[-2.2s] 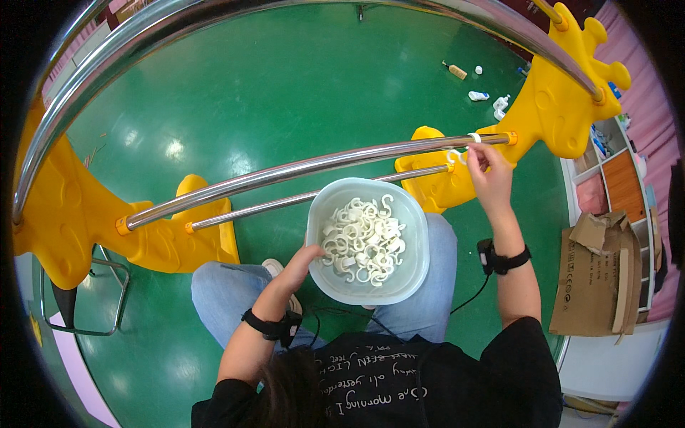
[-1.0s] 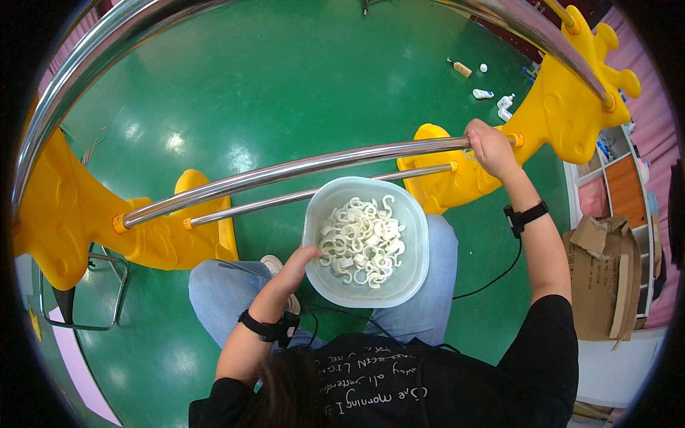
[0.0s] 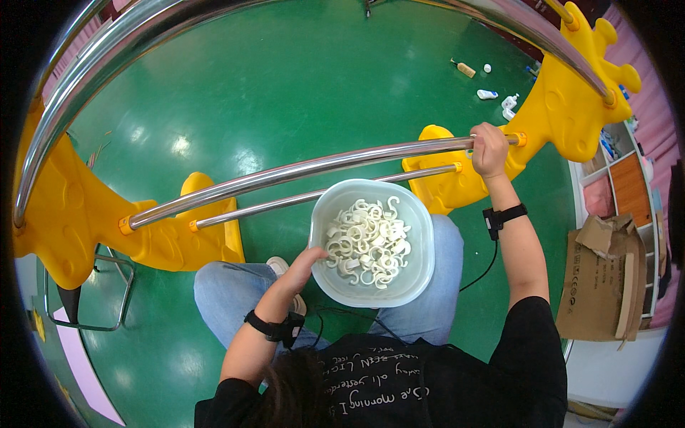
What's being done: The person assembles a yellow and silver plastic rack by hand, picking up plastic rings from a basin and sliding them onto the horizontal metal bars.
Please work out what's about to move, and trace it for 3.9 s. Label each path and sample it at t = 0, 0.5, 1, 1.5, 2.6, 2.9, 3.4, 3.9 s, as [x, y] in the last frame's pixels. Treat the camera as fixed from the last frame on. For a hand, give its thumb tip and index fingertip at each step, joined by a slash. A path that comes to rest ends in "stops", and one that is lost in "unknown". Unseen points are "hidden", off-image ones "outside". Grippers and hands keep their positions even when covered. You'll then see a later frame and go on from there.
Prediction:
white plastic ring hook: hidden hidden hidden hidden hidden [398, 245] [420, 207] [474, 148]
right hand: [475, 133]/[476, 139] [502, 123]/[483, 131] [481, 134]/[476, 133] [479, 138]/[486, 126] [401, 236]/[398, 227] [406, 248]/[399, 241] [428, 212]/[426, 202] [475, 151]/[482, 139]

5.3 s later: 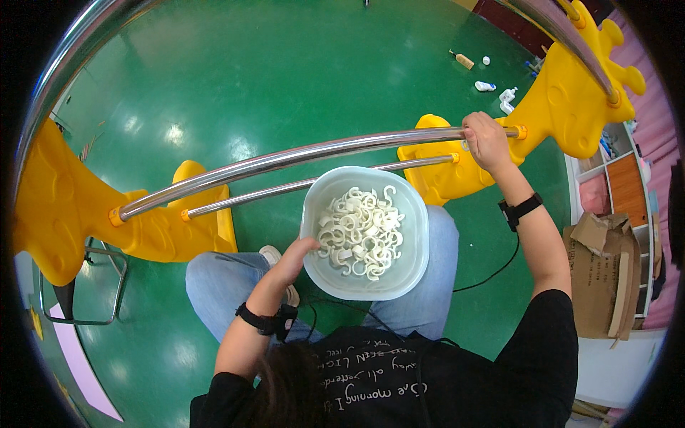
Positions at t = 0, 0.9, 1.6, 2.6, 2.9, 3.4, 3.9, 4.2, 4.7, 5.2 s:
white plastic ring hook: hidden hidden hidden hidden [380, 232] [376, 242] [432, 174] [468, 139] [463, 142] [460, 143]
right hand: [464, 127]/[469, 128] [401, 236]/[394, 223] [396, 242]/[391, 222] [401, 223]/[388, 212] [392, 232]/[378, 222] [384, 243]/[378, 235] [439, 175]/[441, 170] [470, 141]/[475, 138] [466, 131]/[466, 128] [461, 130]/[462, 128]

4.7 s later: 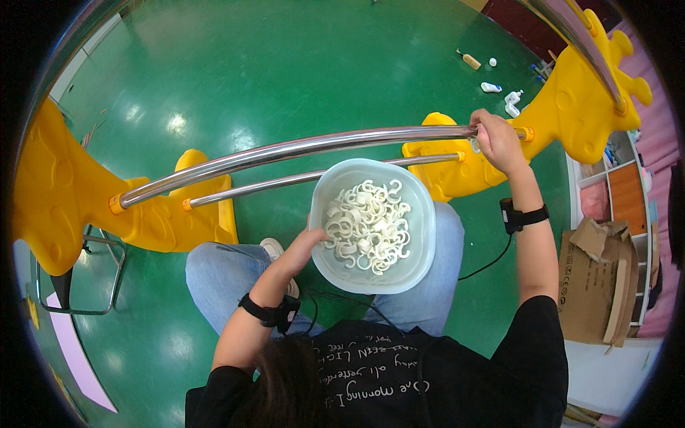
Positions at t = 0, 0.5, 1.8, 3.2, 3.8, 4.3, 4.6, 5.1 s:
white plastic ring hook: hidden hidden hidden [410, 204] [419, 210] [417, 218] [416, 230] [415, 202]
right hand: [478, 127]/[477, 125] [472, 126]/[474, 124] [408, 240]/[399, 227] [414, 216]/[411, 194] [421, 218]/[428, 212] [423, 230]/[426, 234] [416, 233]/[423, 247] [421, 211]/[436, 208]

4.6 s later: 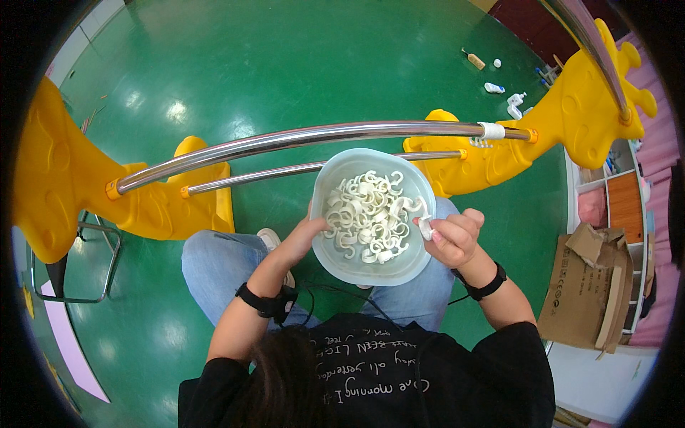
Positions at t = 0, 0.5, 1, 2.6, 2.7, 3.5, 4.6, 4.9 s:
white plastic ring hook: [424, 223] [425, 194] [482, 135] [475, 134] stops
left hand: [328, 227]/[332, 205] [328, 226]/[330, 204] [328, 225]/[331, 204] [324, 218]/[336, 219] [325, 219]/[336, 220] [326, 221]/[336, 211] [326, 228]/[329, 203] [326, 228]/[327, 202]
right hand: [424, 225]/[433, 239] [431, 203]/[448, 201] [486, 141]/[488, 120] [469, 157]/[468, 135] [458, 172]/[456, 153] [416, 213]/[409, 200] [407, 235]/[407, 231] [411, 239]/[406, 235]

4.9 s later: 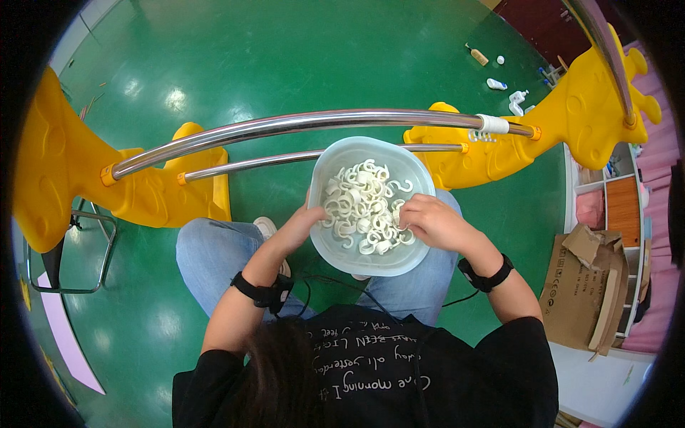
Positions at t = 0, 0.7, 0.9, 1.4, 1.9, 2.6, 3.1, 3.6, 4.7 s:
white plastic ring hook: [398, 216] [454, 160] [479, 132] [478, 129] [481, 125] [479, 123] [479, 123] hidden [472, 125]
right hand: [412, 229]/[408, 225] [463, 162]/[456, 151] [492, 132]/[486, 121] [491, 127]/[484, 109] [493, 120]/[480, 108] [468, 125]/[476, 110] [466, 130]/[477, 114] [451, 138]/[458, 125] [406, 222]/[402, 208]

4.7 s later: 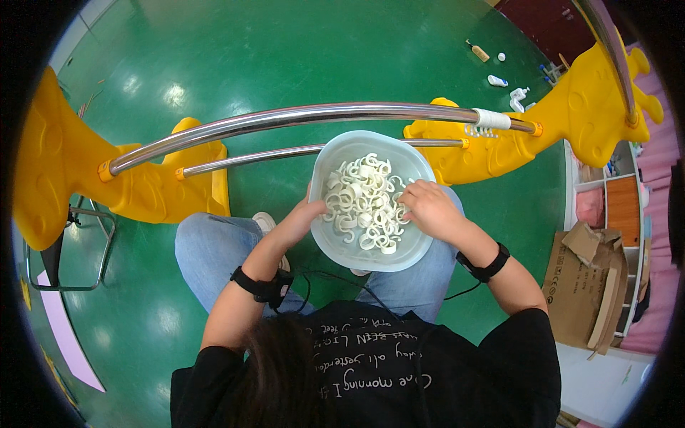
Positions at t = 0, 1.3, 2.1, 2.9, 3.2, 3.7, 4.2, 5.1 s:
white plastic ring hook: [402, 200] [474, 122] [470, 126] [472, 121] [472, 121] [472, 121] [472, 121] hidden
white plastic ring hook: hidden hidden hidden hidden hidden hidden [409, 192] [467, 125]
right hand: [408, 217]/[404, 203] [480, 113]/[485, 112] [474, 106]/[472, 112] [497, 112]/[493, 108] [419, 196]/[414, 188] [406, 194]/[399, 180] [412, 202]/[413, 192] [476, 120]/[473, 105]

